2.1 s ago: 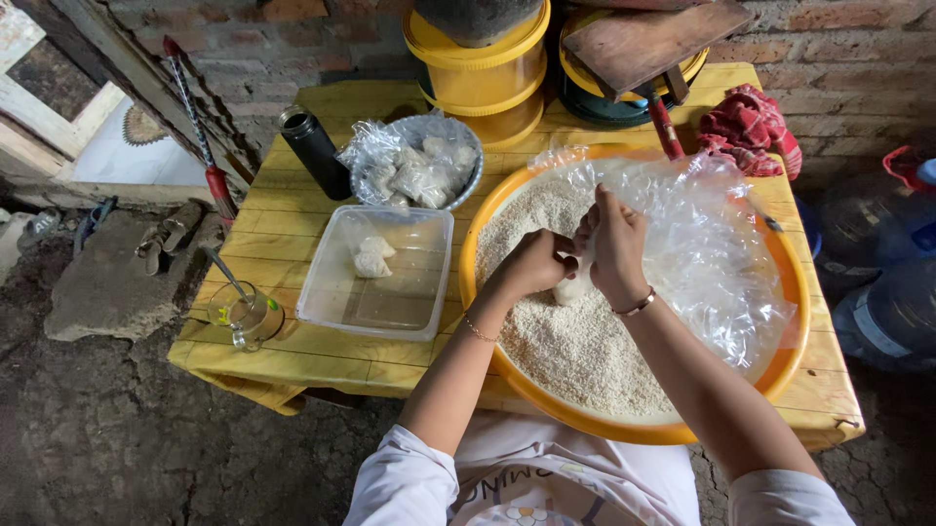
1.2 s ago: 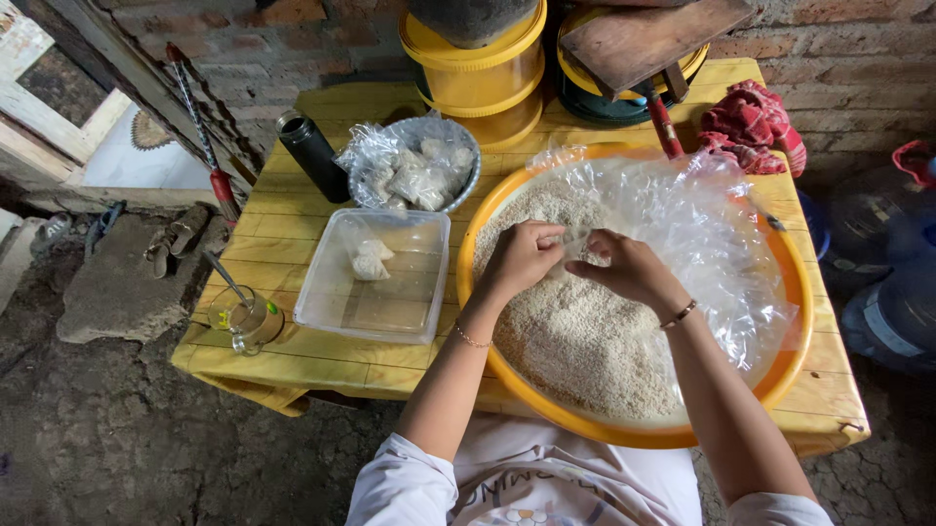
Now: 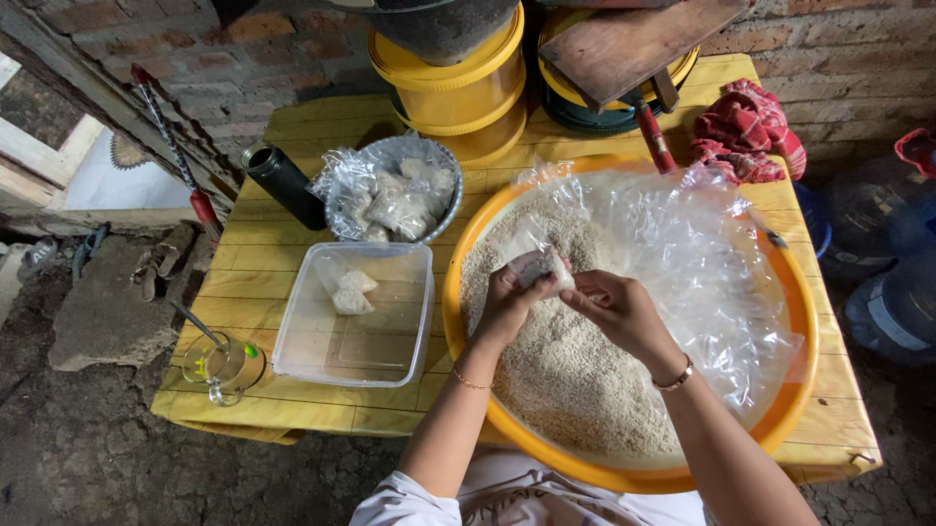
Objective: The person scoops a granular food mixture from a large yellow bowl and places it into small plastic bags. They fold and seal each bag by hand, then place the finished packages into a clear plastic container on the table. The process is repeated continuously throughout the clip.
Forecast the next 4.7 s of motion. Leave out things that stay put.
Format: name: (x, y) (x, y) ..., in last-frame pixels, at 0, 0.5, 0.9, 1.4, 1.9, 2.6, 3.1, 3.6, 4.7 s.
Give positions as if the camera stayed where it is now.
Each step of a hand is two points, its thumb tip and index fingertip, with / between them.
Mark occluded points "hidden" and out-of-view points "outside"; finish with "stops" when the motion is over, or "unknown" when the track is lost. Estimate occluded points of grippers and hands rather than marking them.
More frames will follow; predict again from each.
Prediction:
small clear plastic bag: (544, 269) (549, 275) (559, 278) (577, 291) (383, 321) (344, 309) (342, 320) stops
left hand: (550, 278)/(555, 254) (554, 283)/(559, 263) (573, 299)/(577, 281) (561, 289)/(565, 276) (380, 306)/(380, 301) (318, 296)/(317, 292) (422, 247)/(412, 234) (560, 249)/(561, 242) (554, 253)/(555, 244)
right hand: (568, 299)/(570, 287) (574, 301)/(580, 278) (580, 297)/(586, 252) (588, 287)/(586, 271) (574, 302)/(568, 280) (579, 297)/(572, 278) (640, 255)/(637, 246) (598, 280)/(600, 261) (566, 294)/(565, 264)

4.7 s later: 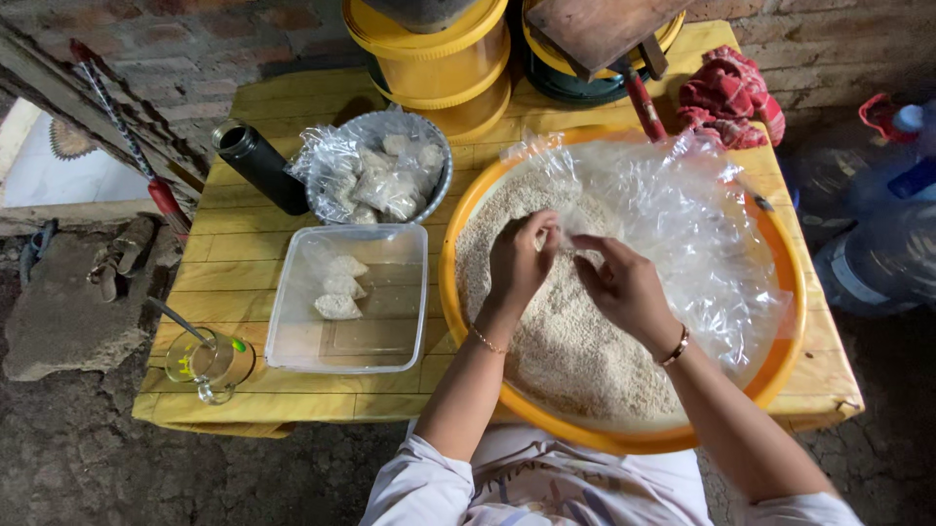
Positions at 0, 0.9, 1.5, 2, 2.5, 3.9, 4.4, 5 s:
small clear plastic bag: (565, 234) (554, 236) (555, 270) (588, 272) (596, 272) (547, 276) (548, 268) (560, 255)
left hand: (555, 228)/(557, 219) (543, 235)/(543, 229) (531, 245)/(547, 250) (575, 263)/(586, 255) (590, 269)/(593, 262) (548, 261)/(558, 248) (552, 258)/(556, 244) (562, 266)/(560, 242)
right hand: (574, 268)/(571, 238) (534, 318)/(540, 304) (583, 252)/(581, 281) (657, 177)/(644, 195) (664, 180)/(647, 202) (563, 302)/(575, 300) (559, 289)/(577, 308) (615, 162)/(601, 187)

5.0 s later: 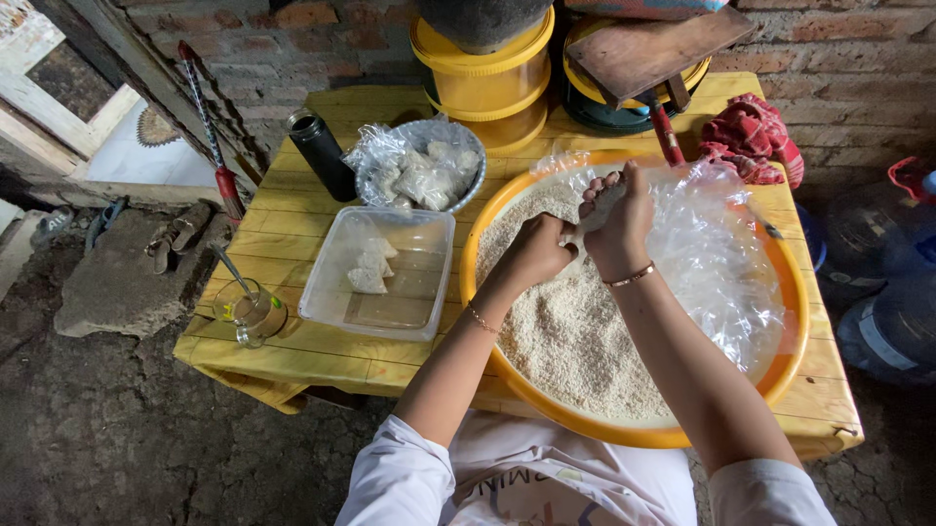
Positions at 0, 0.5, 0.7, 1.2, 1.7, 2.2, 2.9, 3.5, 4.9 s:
small clear plastic bag: (573, 243) (567, 240) (568, 244) (562, 254) (581, 236) (561, 248) (373, 282) (361, 296) (361, 291)
left hand: (574, 251)/(575, 231) (572, 248)/(570, 226) (565, 250)/(568, 230) (553, 239)/(544, 244) (588, 239)/(581, 206) (566, 227)/(559, 223) (366, 274)/(362, 269) (337, 271)/(333, 266) (580, 228)/(579, 223)
right hand: (630, 163)/(615, 183) (604, 164)/(602, 193) (613, 160)/(613, 195) (580, 253)/(576, 246) (596, 234)/(588, 233) (591, 243)/(584, 241) (586, 254)/(578, 254) (582, 260)/(573, 257) (710, 260)/(736, 249)

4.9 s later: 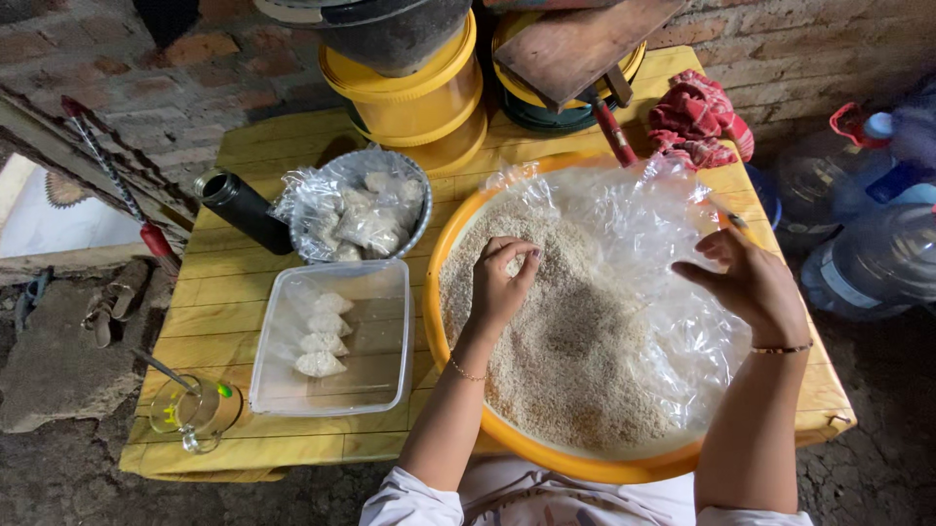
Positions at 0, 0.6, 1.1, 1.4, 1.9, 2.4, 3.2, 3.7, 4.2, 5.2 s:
small clear plastic bag: hidden (595, 264) (573, 255) (586, 250) (599, 255) (544, 225) (553, 267) (547, 271) (540, 270) (559, 267)
left hand: (537, 256)/(536, 249) (569, 277)/(564, 256) (537, 255)/(542, 249) (544, 260)/(548, 246) (565, 285)/(564, 250) (533, 255)/(526, 236) (540, 270)/(542, 260) (537, 268)/(539, 254) (530, 267)/(534, 254) (560, 275)/(554, 250)
right hand: (679, 269)/(703, 252) (621, 263)/(624, 251) (632, 245)/(654, 202) (628, 238)/(635, 231) (644, 223)/(643, 232) (558, 266)/(600, 222) (570, 290)/(586, 264) (521, 388)/(518, 350) (528, 333)/(537, 317) (618, 188)/(603, 206)

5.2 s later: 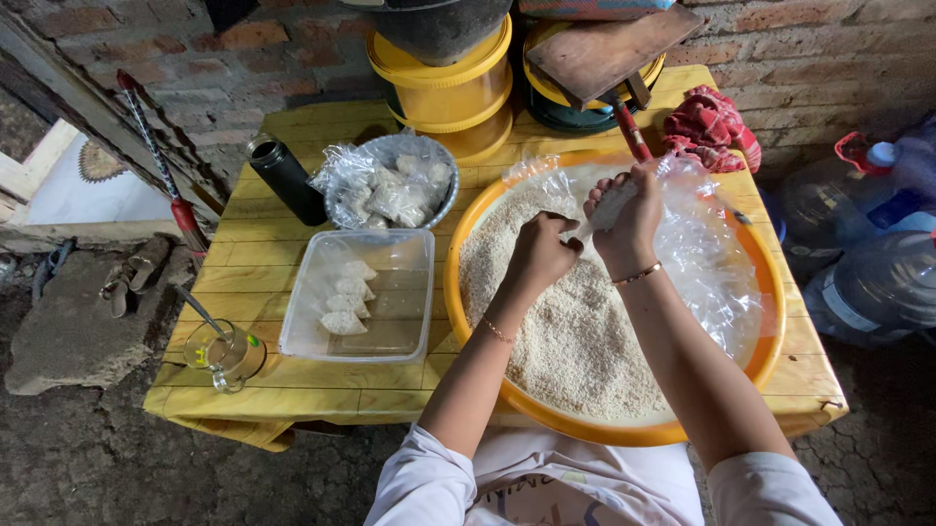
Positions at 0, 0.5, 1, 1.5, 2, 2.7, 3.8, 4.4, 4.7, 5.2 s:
small clear plastic bag: (579, 238) (565, 243) (550, 258) (523, 260) (533, 260) (553, 269) (542, 257) (566, 278) (524, 295) (345, 320)
left hand: (580, 245)/(576, 223) (575, 234)/(568, 217) (550, 234)/(550, 221) (516, 228)/(523, 222) (530, 231)/(538, 222) (550, 246)/(553, 231) (540, 240)/(539, 236) (562, 275)/(564, 233) (527, 268)/(525, 265) (339, 305)/(336, 299)
right hand: (638, 169)/(623, 184) (619, 154)/(611, 176) (621, 169)/(626, 201) (533, 313)/(547, 306) (573, 232)/(567, 266) (582, 159)/(581, 190) (570, 259)/(571, 264) (569, 271)/(563, 264) (564, 277)/(565, 271) (562, 277)/(559, 272)

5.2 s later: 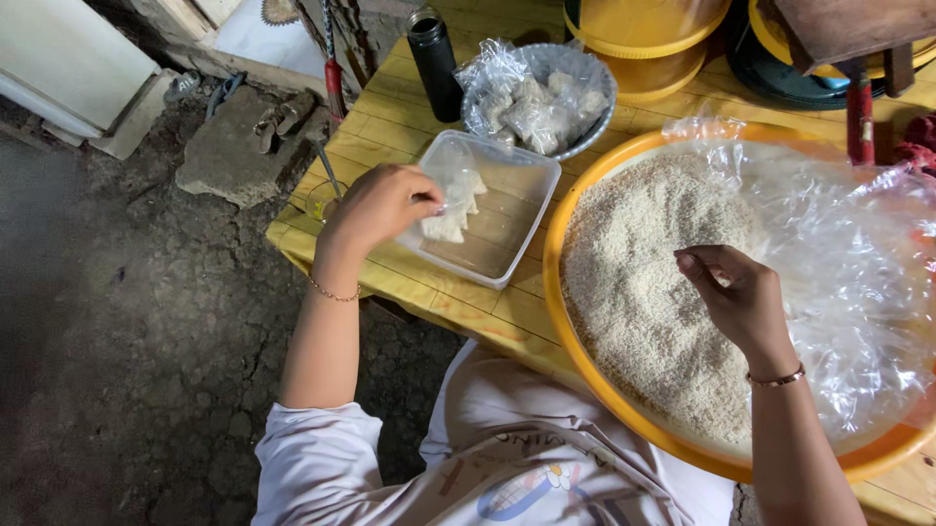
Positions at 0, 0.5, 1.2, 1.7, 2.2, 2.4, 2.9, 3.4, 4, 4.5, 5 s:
small clear plastic bag: hidden hidden hidden hidden (682, 118) (711, 99) (689, 219) (680, 222) (683, 227) (682, 220) (689, 231)
left hand: (439, 211)/(438, 203) (416, 213)/(417, 205) (621, 168)/(618, 149) (639, 211)/(651, 201) (634, 209)/(644, 201) (632, 211)/(643, 203) (643, 215)/(647, 180) (655, 226)/(644, 179) (660, 232)/(648, 184) (658, 229)/(648, 182) (652, 218)/(643, 177)
right hand: (684, 264)/(682, 257) (692, 257)/(691, 249) (695, 242)/(691, 232) (682, 107)/(689, 106) (684, 110)/(685, 108) (745, 97)/(753, 90) (742, 213)/(724, 213) (716, 226)/(706, 206) (697, 232)/(708, 207) (699, 231)/(726, 184) (732, 221)/(726, 224)

